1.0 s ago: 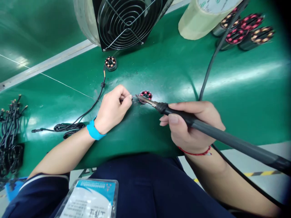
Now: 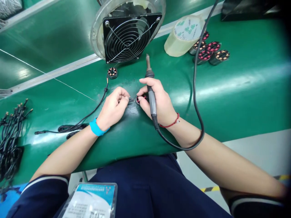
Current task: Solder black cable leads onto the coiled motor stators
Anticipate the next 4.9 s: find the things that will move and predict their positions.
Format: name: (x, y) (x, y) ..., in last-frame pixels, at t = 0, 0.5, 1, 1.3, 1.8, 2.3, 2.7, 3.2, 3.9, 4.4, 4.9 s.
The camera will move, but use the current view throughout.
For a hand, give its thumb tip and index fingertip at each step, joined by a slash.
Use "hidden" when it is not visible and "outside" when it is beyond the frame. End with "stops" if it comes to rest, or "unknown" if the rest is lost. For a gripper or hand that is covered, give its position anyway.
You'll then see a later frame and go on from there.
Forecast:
soldering iron: (152, 98) (148, 100) (149, 98) (151, 100) (148, 103) (148, 98) (174, 111) (180, 123) (182, 122) (165, 106) (145, 98)
left hand: (126, 99)/(128, 100) (123, 101)/(127, 101) (129, 98)/(128, 102) (130, 102)/(129, 107) (125, 104)/(126, 107) (125, 103)/(126, 106) (125, 102)/(126, 105) (125, 101)/(126, 104) (125, 101)/(125, 104) (125, 100)/(126, 103) (127, 100)/(128, 103)
right hand: (140, 100)/(138, 82) (134, 103)/(133, 86) (134, 101)/(135, 83) (135, 102)/(137, 83) (139, 104)/(131, 89) (135, 100)/(132, 85) (150, 107)/(150, 94) (151, 117)/(156, 110) (154, 116)/(160, 106) (144, 99)/(138, 90) (137, 99)/(131, 85)

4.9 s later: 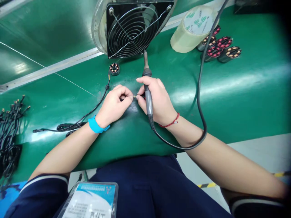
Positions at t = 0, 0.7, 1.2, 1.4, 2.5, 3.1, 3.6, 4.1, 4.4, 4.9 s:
soldering iron: (148, 97) (156, 96) (158, 95) (152, 101) (190, 122) (193, 125) (194, 125) (187, 111) (163, 97) (154, 98)
right hand: (140, 97)/(135, 82) (139, 99)/(140, 80) (137, 99)/(140, 80) (140, 100)/(134, 87) (162, 112)/(168, 104) (161, 117)/(165, 111) (162, 117)/(166, 111) (158, 107)/(159, 88) (144, 99)/(138, 86) (142, 98)/(135, 87)

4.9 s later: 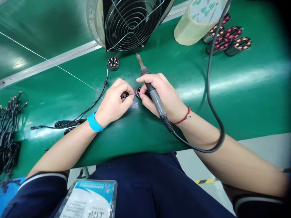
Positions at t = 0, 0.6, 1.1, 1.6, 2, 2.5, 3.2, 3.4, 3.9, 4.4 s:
soldering iron: (154, 94) (149, 94) (149, 96) (150, 93) (154, 92) (145, 96) (144, 98) (144, 97) (155, 93) (144, 98)
red-coil motor stator: (141, 93) (140, 94) (140, 97) (138, 99) (138, 99) (137, 97) stops
black cable lead: (70, 130) (122, 96) (120, 93) (120, 93) (120, 93) (124, 97) (125, 97) (125, 97) (129, 93) (127, 95)
right hand: (141, 95)/(135, 83) (141, 99)/(133, 80) (141, 101)/(133, 84) (139, 94)/(134, 80) (140, 95)/(138, 76) (137, 95)/(130, 83) (136, 94)/(129, 81) (135, 94)/(127, 83) (145, 93)/(139, 76) (136, 95)/(130, 82)

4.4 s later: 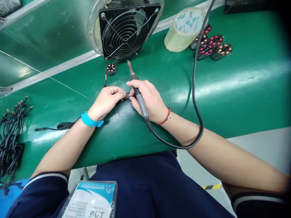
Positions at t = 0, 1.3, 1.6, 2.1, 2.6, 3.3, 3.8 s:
soldering iron: (140, 99) (138, 100) (137, 100) (142, 96) (156, 86) (159, 95) (158, 88)
red-coil motor stator: (134, 99) hidden hidden (132, 99) (115, 82) (90, 68) hidden
black cable lead: (67, 125) (67, 125) (67, 125) (67, 125) (67, 125) (84, 117) (87, 80)
black cable lead: (125, 97) (124, 97) (124, 98) (123, 99) (74, 120) hidden hidden
left hand: (126, 95)/(126, 99) (124, 95)/(123, 100) (125, 96)/(123, 100) (126, 95)/(128, 100) (107, 79)/(107, 79) (96, 68)/(89, 64) (93, 27)/(88, 21)
right hand: (133, 97)/(126, 85) (131, 100)/(125, 90) (129, 98)/(125, 87) (133, 97)/(128, 84) (143, 89)/(142, 73) (144, 93)/(141, 82) (147, 87)/(143, 80)

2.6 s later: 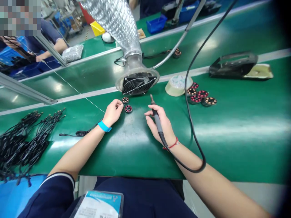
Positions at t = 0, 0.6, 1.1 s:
soldering iron: (157, 118) (158, 125) (161, 120)
red-coil motor stator: (128, 109) (113, 96) hidden
black cable lead: (83, 133) (98, 130) (108, 103)
left hand: (123, 106)/(123, 106) (117, 97)/(113, 93) (121, 74)/(118, 70)
right hand: (147, 118)/(148, 108) (148, 122)/(146, 113) (152, 117)/(150, 111)

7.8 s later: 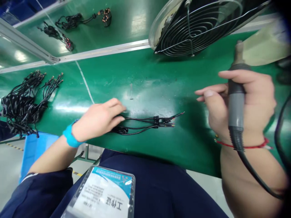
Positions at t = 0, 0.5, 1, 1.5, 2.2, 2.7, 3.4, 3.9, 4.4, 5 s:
soldering iron: (236, 102) (241, 103) (241, 104) (241, 104) (232, 100) (224, 96) outside hidden hidden hidden
black cable lead: (114, 120) (121, 104) (104, 111) (104, 112) (107, 85) (103, 85) stops
black cable lead: (104, 122) (104, 121) (104, 120) (104, 121) (114, 91) (106, 101) (101, 102) stops
left hand: (121, 117)/(123, 111) (138, 102)/(136, 100) (97, 123)/(98, 107) (97, 122)/(102, 110) (127, 91)/(127, 85) (150, 100)/(151, 95) (153, 101)/(151, 101) (152, 86)/(148, 90) (152, 87)/(150, 90) (152, 89)/(150, 91)
right hand: (202, 94)/(217, 74) (206, 93)/(225, 71) unknown

